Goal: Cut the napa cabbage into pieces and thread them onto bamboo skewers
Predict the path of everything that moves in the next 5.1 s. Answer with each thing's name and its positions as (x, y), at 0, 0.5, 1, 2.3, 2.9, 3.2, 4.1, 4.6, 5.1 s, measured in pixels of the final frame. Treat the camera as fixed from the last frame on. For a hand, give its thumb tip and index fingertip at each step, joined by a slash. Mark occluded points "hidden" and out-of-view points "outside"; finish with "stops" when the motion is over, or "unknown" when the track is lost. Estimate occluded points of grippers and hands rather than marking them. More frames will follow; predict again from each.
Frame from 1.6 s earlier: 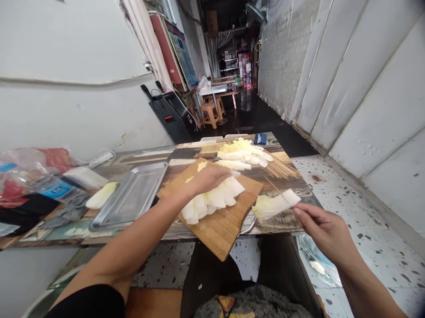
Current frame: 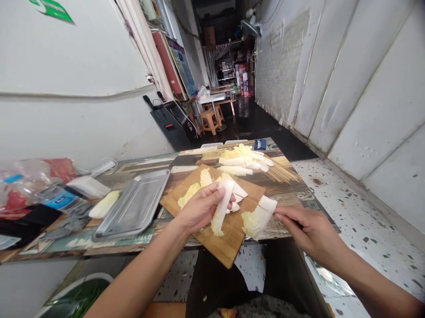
bamboo skewer: (256, 203) (255, 204) (256, 206) (252, 212) (254, 249) (252, 231) (252, 224) stops
napa cabbage leaf: (260, 217) (260, 219) (261, 223) (258, 219) (262, 231) (262, 238) (261, 237) (263, 237) (261, 241)
napa cabbage leaf: (222, 206) (222, 206) (223, 207) (222, 203) (219, 219) (222, 223) (218, 236) stops
left hand: (228, 190)/(230, 192) (229, 190)/(233, 195) (233, 195)/(235, 199) (234, 209)/(235, 204) (216, 238)/(229, 236) (230, 230)/(234, 226) (222, 218)/(223, 220) (225, 219)/(225, 222) (228, 222)/(228, 226)
right hand: (279, 216)/(266, 214) (280, 217)/(266, 214) (282, 218)/(271, 222) (279, 220)/(263, 219) (301, 263)/(276, 243) (290, 246)/(273, 235) (282, 234)/(270, 238) (283, 236)/(272, 240) (281, 238)/(265, 238)

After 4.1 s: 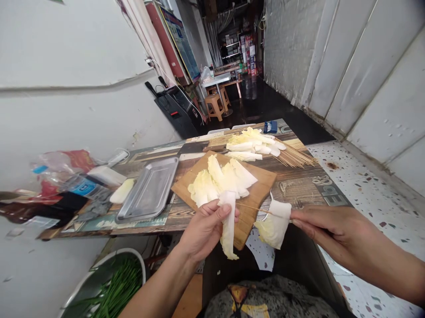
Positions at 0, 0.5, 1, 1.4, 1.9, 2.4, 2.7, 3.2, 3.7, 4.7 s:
bamboo skewer: (264, 211) (264, 211) (264, 213) (266, 210) (269, 209) (269, 205) (274, 196) (316, 186) (312, 187) (267, 182)
napa cabbage leaf: (275, 224) (276, 224) (275, 228) (274, 229) (277, 231) (267, 220) (274, 210) (309, 195) (308, 194) (266, 196)
napa cabbage leaf: (228, 223) (229, 224) (228, 225) (233, 221) (238, 222) (245, 219) (258, 207) (294, 189) (291, 189) (250, 193)
napa cabbage leaf: hidden hidden hidden hidden hidden (241, 174) (241, 174) (247, 178) (246, 149) (237, 172)
left hand: (232, 205)/(233, 206) (235, 206)/(235, 208) (238, 209)/(238, 213) (242, 207)/(242, 211) (246, 206)/(250, 213) (258, 206)/(259, 211) (252, 199)/(252, 187) (255, 189)/(255, 178) (238, 138)/(241, 146) (238, 160)/(236, 157)
right hand: (298, 222)/(284, 226) (300, 224)/(287, 227) (297, 227)/(279, 226) (295, 221)/(277, 223) (298, 223)/(278, 214) (286, 214)/(270, 212) (294, 203)/(281, 203) (329, 198)/(320, 198) (328, 199)/(314, 195) (280, 189)/(271, 191)

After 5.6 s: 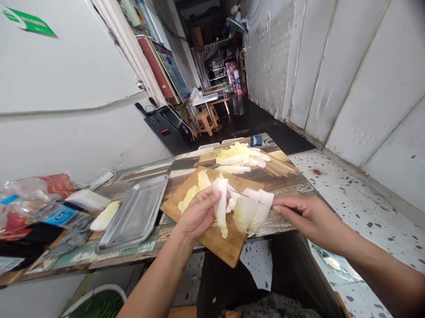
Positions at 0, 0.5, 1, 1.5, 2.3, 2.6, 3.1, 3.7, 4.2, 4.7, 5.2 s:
bamboo skewer: (251, 200) (252, 201) (254, 203) (255, 205) (259, 207) (258, 205) (256, 209) (267, 174) (275, 181) (267, 205) (263, 205)
napa cabbage leaf: (261, 213) (263, 215) (264, 217) (266, 220) (267, 222) (265, 221) (261, 227) (264, 188) (270, 173) (265, 184) (265, 184)
napa cabbage leaf: (246, 210) (247, 213) (248, 215) (249, 217) (250, 221) (248, 221) (247, 229) (254, 183) (262, 167) (256, 183) (256, 182)
napa cabbage leaf: (221, 205) (223, 207) (224, 203) (223, 207) (226, 211) (229, 211) (231, 219) (242, 178) (255, 163) (248, 185) (247, 185)
left hand: (222, 193)/(225, 193) (225, 196)/(227, 197) (226, 196)/(231, 197) (230, 200)/(233, 200) (232, 201)/(235, 203) (236, 203)/(238, 203) (239, 208)/(241, 210) (220, 195)/(221, 191) (255, 207)/(256, 193) (267, 221)/(256, 194) (266, 215)/(254, 193)
right hand: (273, 207)/(261, 211) (274, 209)/(261, 213) (276, 211)/(263, 215) (277, 214)/(266, 218) (279, 214)/(269, 220) (278, 213)/(268, 216) (271, 214)/(260, 218) (280, 186)/(276, 189) (274, 185)/(267, 182) (276, 211)/(270, 207) (277, 214)/(268, 205)

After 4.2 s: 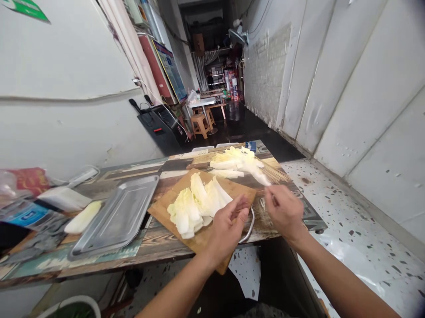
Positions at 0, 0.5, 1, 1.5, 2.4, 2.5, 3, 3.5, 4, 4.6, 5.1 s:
bamboo skewer: (267, 186) (258, 210) (254, 210) (254, 209) (256, 186) (256, 181) (261, 214) (258, 225) (257, 223) (258, 219) (261, 222)
napa cabbage leaf: (262, 178) (257, 190) (257, 189) (255, 189) (259, 183) (253, 178) (254, 215) (253, 234) (251, 228) (259, 225) (265, 229)
napa cabbage leaf: (256, 172) (249, 188) (249, 187) (247, 187) (252, 179) (247, 174) (245, 210) (242, 223) (238, 237) (246, 229) (251, 232)
napa cabbage leaf: (249, 168) (240, 190) (240, 189) (238, 189) (246, 176) (243, 169) (238, 184) (233, 206) (224, 237) (229, 233) (232, 232)
left hand: (247, 212)/(248, 198) (257, 226)/(248, 199) (257, 220)/(246, 197) (255, 217)/(245, 196) (256, 210)/(246, 193) (254, 208)/(250, 198) (245, 212)/(245, 211) (246, 228)/(239, 234) (241, 234)/(234, 224) (235, 227)/(227, 219) (233, 227)/(226, 228)
right hand: (266, 191)/(260, 187) (267, 216)/(261, 212) (267, 219)/(259, 210) (266, 217)/(256, 208) (268, 198)/(260, 190) (272, 193)/(263, 186) (277, 216)/(262, 215) (280, 230)/(260, 229) (273, 225)/(256, 224) (280, 221)/(262, 217) (285, 224)/(266, 219)

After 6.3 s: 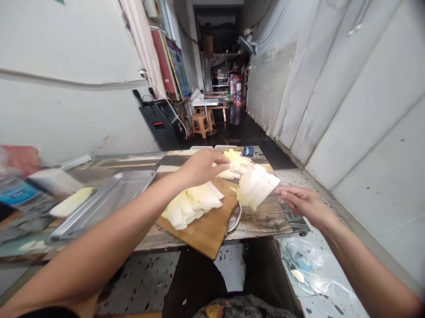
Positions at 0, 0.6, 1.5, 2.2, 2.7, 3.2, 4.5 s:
bamboo skewer: (268, 181) (243, 206) (271, 191) (280, 193) (272, 192) (256, 211) (258, 213)
napa cabbage leaf: (264, 192) (249, 196) (271, 195) (279, 197) (272, 200) (266, 218) (270, 220)
napa cabbage leaf: (254, 186) (241, 192) (264, 189) (270, 191) (260, 196) (254, 217) (256, 219)
napa cabbage leaf: (245, 183) (233, 193) (256, 184) (260, 183) (247, 189) (242, 213) (243, 216)
napa cabbage leaf: (212, 191) (212, 191) (214, 193) (223, 178) (211, 190) (220, 205) (222, 207)
left hand: (230, 166)/(231, 168) (209, 207)/(208, 208) (225, 196)/(217, 194) (213, 166)/(212, 169) (192, 173)/(191, 177) (218, 203)/(223, 206) (224, 206)/(227, 210)
right hand: (280, 189)/(273, 191) (256, 213)/(249, 214) (279, 200)/(272, 198) (289, 208)/(280, 203) (289, 209)/(278, 200) (281, 225)/(266, 213) (286, 227)/(268, 215)

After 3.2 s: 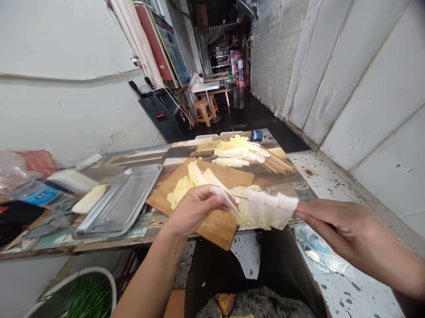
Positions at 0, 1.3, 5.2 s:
bamboo skewer: (271, 205) (273, 206) (165, 141)
napa cabbage leaf: (284, 212) (288, 213) (160, 156)
napa cabbage leaf: (270, 211) (271, 212) (149, 152)
napa cabbage leaf: (254, 208) (256, 210) (139, 149)
napa cabbage leaf: (228, 200) (231, 202) (237, 194)
left hand: (226, 197)/(232, 200) (234, 202)/(237, 204) (91, 284)/(95, 276)
right hand: (303, 220)/(284, 207) (309, 223)/(287, 209) (146, 156)/(146, 156)

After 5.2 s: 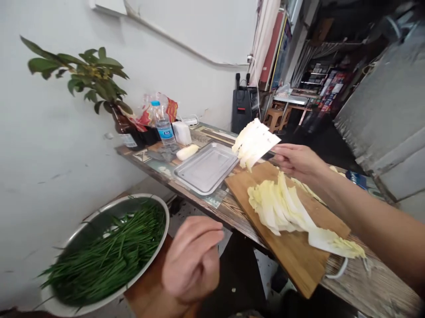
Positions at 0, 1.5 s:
bamboo skewer: (269, 139) (223, 157)
napa cabbage leaf: (261, 150) (209, 157)
napa cabbage leaf: (253, 142) (213, 152)
napa cabbage leaf: (246, 135) (217, 148)

